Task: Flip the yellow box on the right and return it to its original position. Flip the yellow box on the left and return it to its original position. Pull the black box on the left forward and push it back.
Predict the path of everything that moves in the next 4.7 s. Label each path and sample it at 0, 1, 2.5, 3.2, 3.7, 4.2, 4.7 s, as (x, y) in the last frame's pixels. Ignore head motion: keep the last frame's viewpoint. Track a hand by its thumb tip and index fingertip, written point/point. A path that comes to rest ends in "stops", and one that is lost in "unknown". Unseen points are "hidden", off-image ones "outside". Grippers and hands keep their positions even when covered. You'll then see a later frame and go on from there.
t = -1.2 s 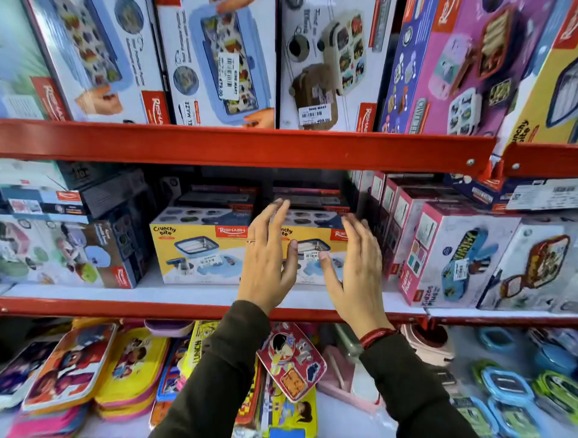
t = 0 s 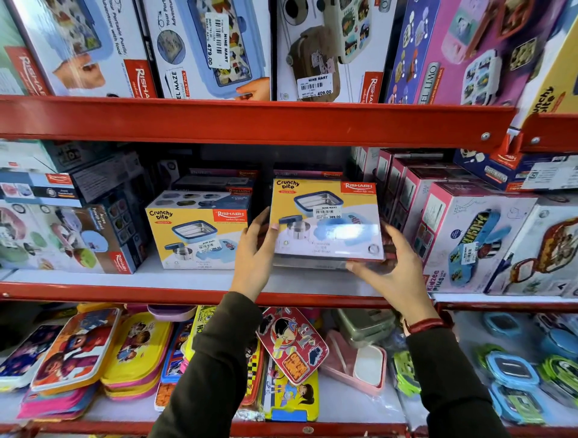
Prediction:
yellow and black Crunchy Bite box: (325, 222) (321, 232) (312, 233) stops
yellow and black Crunchy Bite box: (200, 231) (200, 231) (203, 231) (191, 233) (198, 233) (198, 232) (188, 255)
left hand: (277, 224)/(273, 210) (273, 235)/(267, 224) (185, 266)/(161, 241) (149, 260)/(135, 231) (157, 235)/(145, 222) (142, 229)/(140, 212) (122, 249)/(135, 235)
right hand: (347, 265)/(377, 226) (358, 246)/(373, 231) (226, 273)/(252, 242) (233, 245)/(239, 234) (236, 242)/(251, 219) (232, 245)/(246, 219) (236, 271)/(243, 246)

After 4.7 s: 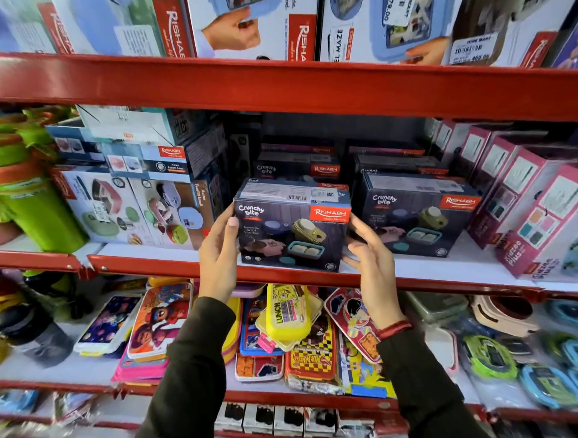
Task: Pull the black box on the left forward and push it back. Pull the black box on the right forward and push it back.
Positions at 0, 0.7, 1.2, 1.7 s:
yellow and black Crunchy Bite box: (416, 214) (416, 214) (416, 214) (432, 220)
left hand: (235, 218)/(239, 204) (236, 223)/(223, 206) (401, 206)/(362, 183) (388, 218)/(366, 200)
right hand: (354, 244)/(349, 218) (380, 238)/(384, 203) (475, 210)/(484, 193) (513, 228)/(493, 211)

